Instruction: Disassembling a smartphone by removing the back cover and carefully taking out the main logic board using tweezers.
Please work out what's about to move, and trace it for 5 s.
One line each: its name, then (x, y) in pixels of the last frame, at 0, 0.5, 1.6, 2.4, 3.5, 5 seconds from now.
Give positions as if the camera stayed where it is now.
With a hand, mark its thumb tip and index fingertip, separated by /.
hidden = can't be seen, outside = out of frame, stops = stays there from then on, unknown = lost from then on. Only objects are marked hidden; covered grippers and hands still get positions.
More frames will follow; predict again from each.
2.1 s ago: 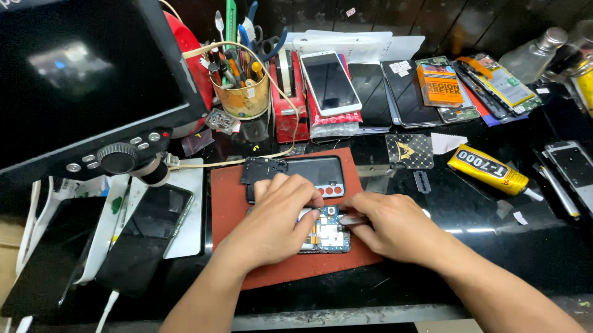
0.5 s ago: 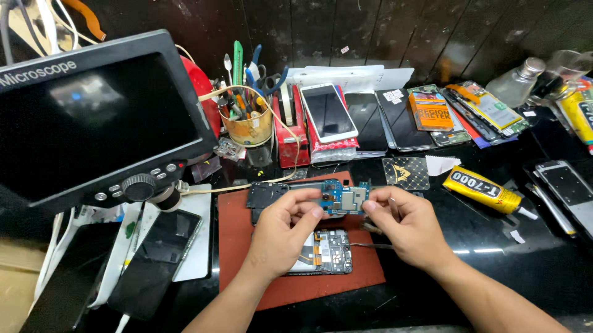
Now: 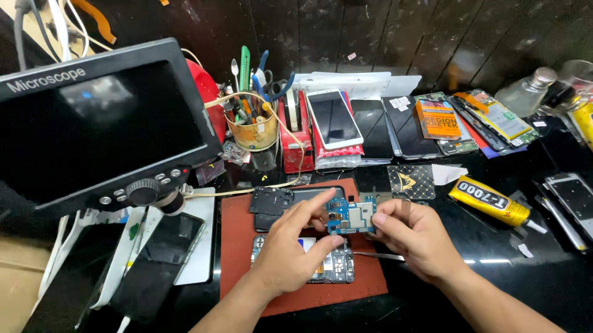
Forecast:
blue logic board: (352, 216) (352, 221) (355, 225) (347, 226) (352, 229) (366, 214)
metal tweezers: (405, 212) (408, 216) (410, 218) (402, 229) (396, 231) hidden
left hand: (337, 240)/(335, 192) (341, 244)/(336, 201) (342, 249)/(337, 204) (339, 233)/(329, 208) (346, 241)/(344, 220) (351, 239)/(333, 196)
right hand: (377, 218)/(378, 223) (379, 224)/(377, 227) (383, 231)/(379, 232) (371, 235)/(371, 237) (360, 239)/(357, 241) (374, 224)/(373, 215)

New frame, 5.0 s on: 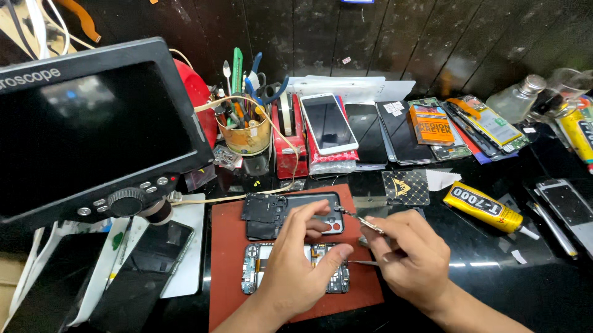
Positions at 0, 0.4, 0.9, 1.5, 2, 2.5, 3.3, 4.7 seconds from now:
blue logic board: (361, 221) (347, 237) (338, 242) (334, 251) (333, 251) (327, 255) (307, 235) (302, 239)
metal tweezers: hidden (372, 289) (372, 295) (379, 284) (378, 286) (378, 303) (389, 301) (386, 298)
left hand: (346, 248)/(328, 203) (358, 272)/(331, 206) (336, 276)/(334, 207) (324, 276)/(340, 213) (324, 275)/(341, 214) (314, 265)/(343, 219) (274, 229)/(325, 208) (270, 234)/(327, 208)
right hand: (370, 232)/(368, 222) (361, 271)/(367, 239) (353, 263)/(361, 238) (360, 247)/(362, 232) (360, 250)/(360, 234) (351, 272)/(354, 253) (368, 262)/(364, 248) (364, 259)/(360, 245)

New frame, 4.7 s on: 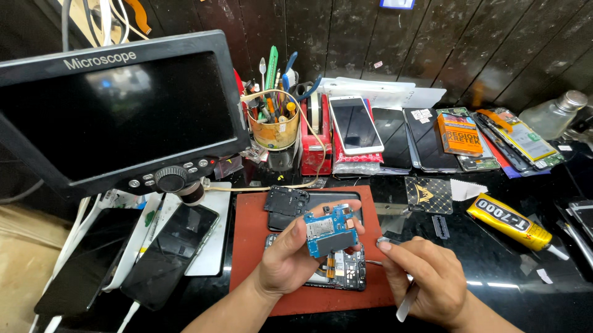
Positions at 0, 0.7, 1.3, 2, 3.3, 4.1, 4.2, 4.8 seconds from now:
blue logic board: (331, 231) (339, 242) (340, 246) (339, 240) (348, 237) (353, 234) (350, 234) (367, 223)
metal tweezers: (409, 298) (409, 299) (409, 300) (408, 299) (407, 301) (422, 261) (424, 257) (432, 235)
left hand: (303, 222)/(355, 205) (315, 248)/(354, 208) (318, 251)/(353, 216) (316, 240)/(355, 212) (331, 248)/(360, 205) (374, 262)/(350, 203) (369, 257)/(346, 200) (377, 263)/(352, 196)
right hand: (388, 259)/(386, 244) (388, 259)/(386, 245) (390, 260)/(386, 245) (389, 259)/(386, 245) (386, 261)/(384, 247) (385, 265)/(377, 251) (380, 256)/(374, 251) (400, 221)/(397, 235)

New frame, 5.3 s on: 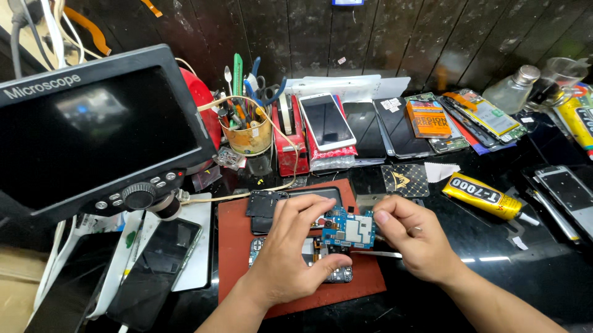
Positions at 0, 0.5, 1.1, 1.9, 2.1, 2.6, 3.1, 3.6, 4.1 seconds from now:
blue logic board: (350, 228) (346, 231) (344, 229) (340, 225) (342, 226) (353, 207) (341, 237) (344, 247) (335, 256)
metal tweezers: (415, 232) (410, 240) (404, 251) (394, 249) (394, 249) (400, 235) (378, 254) (366, 261) (366, 273)
left hand: (349, 260)/(332, 203) (348, 255)/(329, 208) (346, 251)/(326, 206) (340, 241)/(326, 200) (338, 240)/(326, 198) (303, 220)/(302, 196) (283, 217)/(283, 213) (270, 209)/(267, 207) (265, 208)/(264, 207)
right hand: (380, 215)/(377, 227) (377, 226)/(366, 215) (359, 250)/(361, 203) (353, 248)/(363, 205) (352, 249)/(363, 206) (360, 234)/(375, 196) (352, 261)/(357, 226) (351, 282)/(367, 243) (347, 286)/(361, 263)

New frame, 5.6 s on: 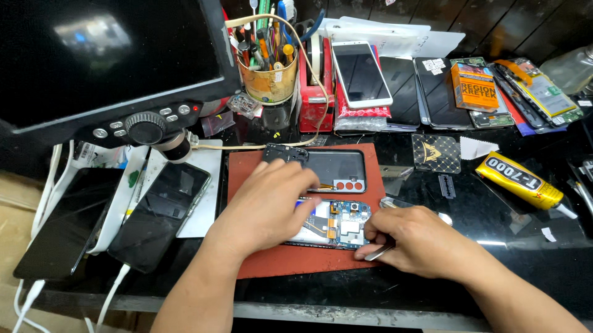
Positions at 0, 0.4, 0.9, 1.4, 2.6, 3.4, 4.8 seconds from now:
metal tweezers: (378, 253) (379, 252) (377, 252) (376, 251) (396, 241) (386, 245) (396, 231)
left hand: (319, 204)/(313, 193) (315, 239)/(315, 218) (314, 229)/(313, 218) (321, 222)/(339, 229) (317, 225)/(336, 232) (324, 232)/(340, 236) (329, 223)/(346, 216)
right hand: (359, 259)/(377, 244) (359, 258)/(374, 244) (358, 258)/(371, 242) (358, 259)/(370, 242) (394, 238)/(366, 229) (387, 238)/(366, 226) (398, 225)/(369, 208)

